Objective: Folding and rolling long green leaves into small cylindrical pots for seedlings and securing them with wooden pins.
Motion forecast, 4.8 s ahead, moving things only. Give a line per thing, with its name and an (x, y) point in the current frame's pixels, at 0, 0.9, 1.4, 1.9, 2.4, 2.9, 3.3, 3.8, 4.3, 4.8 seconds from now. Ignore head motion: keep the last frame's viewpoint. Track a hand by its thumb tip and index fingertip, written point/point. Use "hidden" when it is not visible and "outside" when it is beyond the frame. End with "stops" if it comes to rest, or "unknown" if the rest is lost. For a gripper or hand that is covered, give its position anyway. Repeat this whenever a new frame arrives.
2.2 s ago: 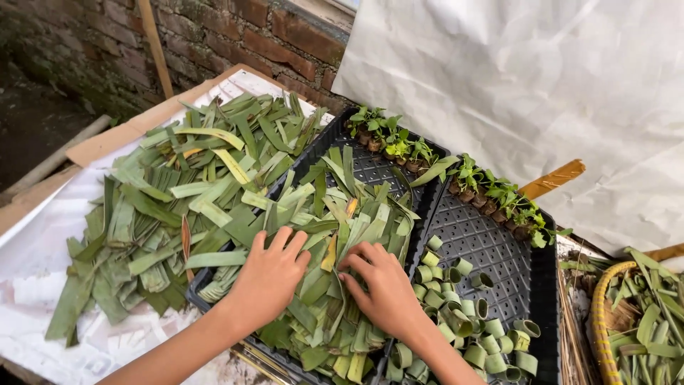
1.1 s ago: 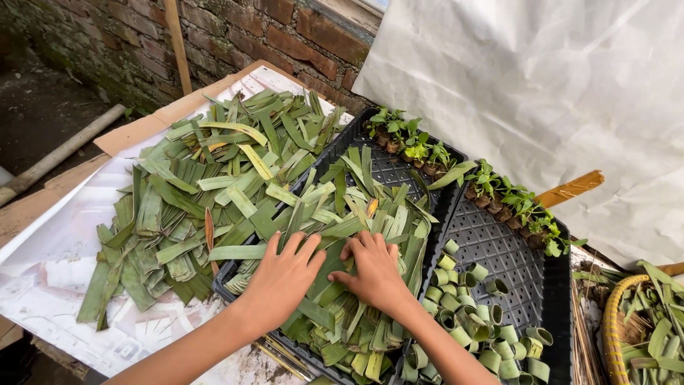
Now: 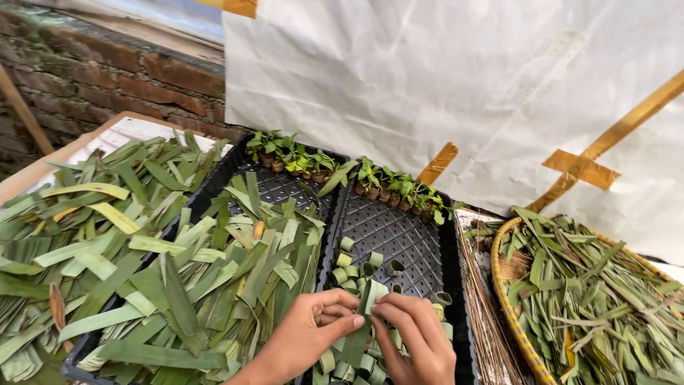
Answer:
green leaf strip rolled into a pot: (363, 315) (353, 309) (350, 313) (359, 315) (382, 339) (363, 317) (364, 324) (362, 316) (353, 319) (354, 317)
long thin wooden stick: hidden hidden hidden outside outside outside outside outside (401, 374) (422, 374)
left hand: (364, 319)/(364, 311) (346, 303)/(361, 299) (345, 312)/(357, 297) (349, 315)/(358, 298) (378, 349)/(378, 344) (358, 320)/(363, 315) (361, 330)/(364, 326) (358, 324)/(367, 323) (347, 317)/(354, 322) (347, 317)/(349, 317)
right hand: (369, 316)/(371, 311) (351, 327)/(349, 309) (347, 334)/(358, 328) (356, 327)/(361, 334) (383, 342)/(384, 358) outside outside/(430, 379) (441, 384)/(419, 375) (373, 361)/(363, 360) (367, 341)/(358, 338)

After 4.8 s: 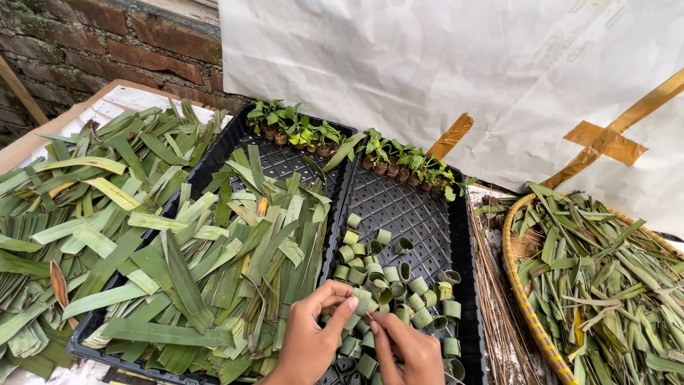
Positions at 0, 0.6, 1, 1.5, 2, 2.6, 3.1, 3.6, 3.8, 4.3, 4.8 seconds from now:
green leaf strip rolled into a pot: (361, 301) (374, 296) (377, 296) (379, 294) (375, 310) (372, 303) (376, 303) (361, 286) (363, 283) (361, 289) (375, 310)
long thin wooden stick: (433, 363) (453, 376) (460, 371) (467, 365) hidden hidden hidden (455, 346) (455, 347) (521, 302) (493, 300)
left hand: (355, 300)/(357, 300) (368, 307)/(370, 304) (369, 310)/(374, 304) (373, 294)/(379, 294) (374, 300)/(376, 311) (371, 298)/(371, 307) (376, 303)/(369, 309) (364, 289)/(354, 295) (365, 292)/(360, 291) (363, 291)/(365, 281) (376, 308)/(380, 299)
right hand: (374, 325)/(366, 321) (380, 316)/(375, 326) (380, 309)/(378, 329) (395, 310)/(389, 309) (389, 316)/(384, 326) (384, 306)/(381, 321) (387, 311)/(390, 327) (378, 316)/(383, 309) (399, 304)/(396, 302) (460, 290)/(454, 278) (379, 318)/(374, 298)

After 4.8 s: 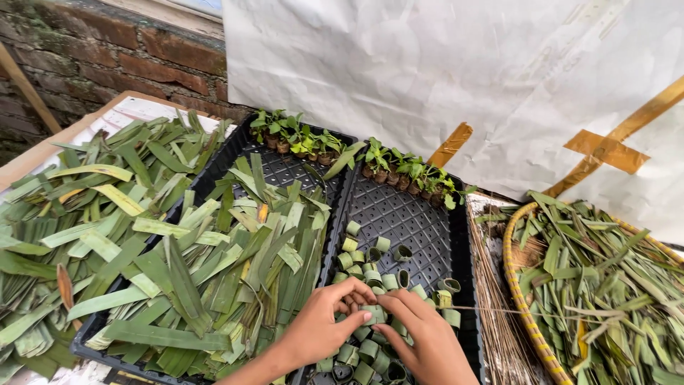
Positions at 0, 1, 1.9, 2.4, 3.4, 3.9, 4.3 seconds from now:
green leaf strip rolled into a pot: hidden hidden hidden hidden hidden (240, 285) (281, 312)
left hand: (373, 311)/(377, 303) (205, 316)/(234, 284) (184, 295)/(201, 274) (211, 318)/(221, 312) (195, 310)/(202, 300) (231, 302)/(234, 300) (291, 299)/(291, 312)
right hand: (376, 322)/(372, 302) (275, 301)/(268, 286) (245, 293)/(238, 278) (250, 289)/(241, 288) (235, 298)/(224, 282) (256, 273)/(253, 272) (305, 300)/(303, 294)

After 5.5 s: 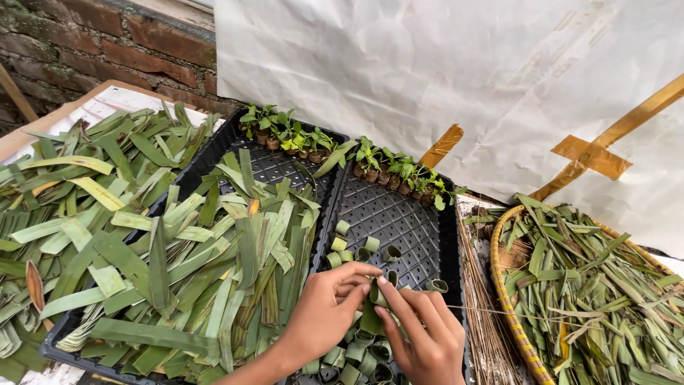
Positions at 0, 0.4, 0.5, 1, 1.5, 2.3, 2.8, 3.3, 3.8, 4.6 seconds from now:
green leaf strip rolled into a pot: (375, 298) (372, 291) (376, 290) (387, 291) (391, 290) (381, 292) (375, 284) (379, 283) (381, 288) (386, 287)
long thin wooden stick: (522, 314) (522, 314) (522, 314) (522, 314) (522, 314) (523, 305) (466, 367) (466, 363) (461, 370) (465, 376)
left hand: (367, 288)/(385, 277) (364, 281)/(377, 266) (368, 285)/(377, 266) (368, 287)/(377, 262) (383, 301)/(386, 297) (377, 301)/(381, 296) (371, 291)/(378, 286) (373, 296)/(377, 287) (372, 301)/(375, 297) (374, 299)/(380, 291)
right hand: (380, 305)/(383, 281) (349, 332)/(371, 285) (355, 326)/(384, 292) (387, 300)/(393, 307) (387, 299)/(395, 313) (436, 309)/(434, 302) (387, 306)/(386, 300) (393, 309)/(388, 304) (387, 313)/(386, 301) (394, 308)/(389, 304)

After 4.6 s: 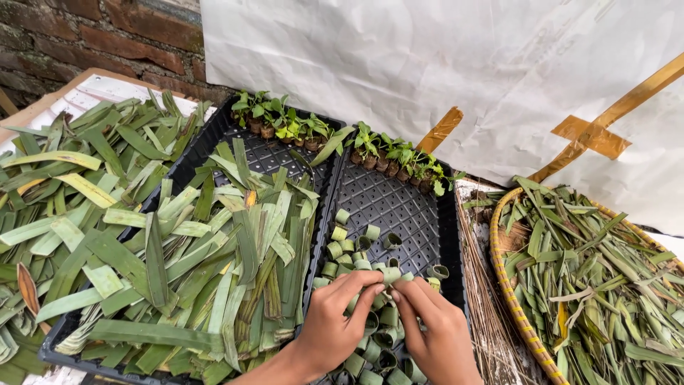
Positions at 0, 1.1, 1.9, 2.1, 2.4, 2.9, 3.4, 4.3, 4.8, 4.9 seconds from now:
green leaf strip rolled into a pot: (389, 276) (382, 281) (380, 276) (382, 275) (379, 274) (380, 290) (369, 281) (380, 274) (389, 281) (389, 281)
long thin wooden stick: (470, 361) (469, 347) (463, 340) (462, 343) (462, 346) (470, 352) (468, 355) (488, 336) stops
left hand: (378, 288)/(384, 280) (376, 282)/(383, 282) (375, 285)/(381, 269) (376, 286)/(381, 271) (377, 287)/(375, 283) (382, 299)/(383, 302) (362, 275)/(364, 271) (376, 282)/(385, 275) (377, 286)/(385, 269) (365, 278)/(374, 259)
right hand: (398, 296)/(393, 292) (393, 296)/(391, 293) (391, 291)/(388, 293) (390, 290)/(389, 293) (385, 291)/(383, 293) (386, 296)/(395, 307) (387, 297)/(387, 281) (408, 294)/(404, 288) (393, 296)/(395, 298) (394, 299)/(398, 300)

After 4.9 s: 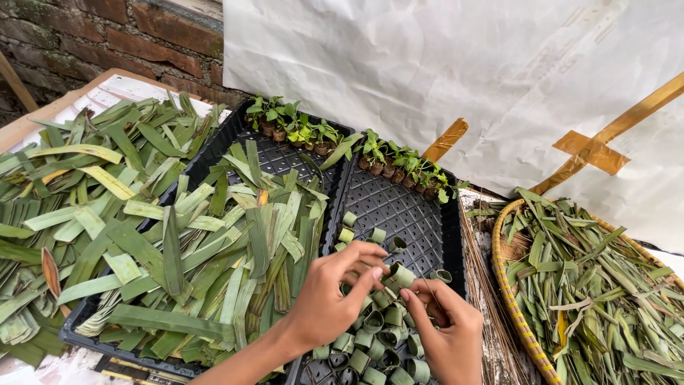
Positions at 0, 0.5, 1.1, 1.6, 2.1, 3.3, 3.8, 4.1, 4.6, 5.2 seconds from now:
long dark green leaf strip: hidden hidden hidden hidden hidden (321, 267) (403, 320) (403, 324) (417, 293) (393, 297)
long thin wooden stick: (495, 333) (500, 333) (518, 304) (529, 304) stops
left hand: (377, 274)/(386, 257) (350, 245)/(361, 238) (367, 262)/(371, 260) (309, 274)/(319, 268) (242, 284)/(258, 254) (303, 297)/(311, 261) (384, 341)/(390, 358) (387, 319)/(377, 331) (406, 308)/(408, 299) (396, 292)/(398, 277)
right hand: (403, 296)/(406, 297) (421, 299)/(419, 289) (484, 302)/(483, 305) (458, 302)/(464, 279) (287, 236)/(286, 215) (360, 237)/(361, 238) (424, 305)/(416, 307) (448, 313)/(437, 313) (445, 284)/(439, 269) (413, 287)/(400, 267)

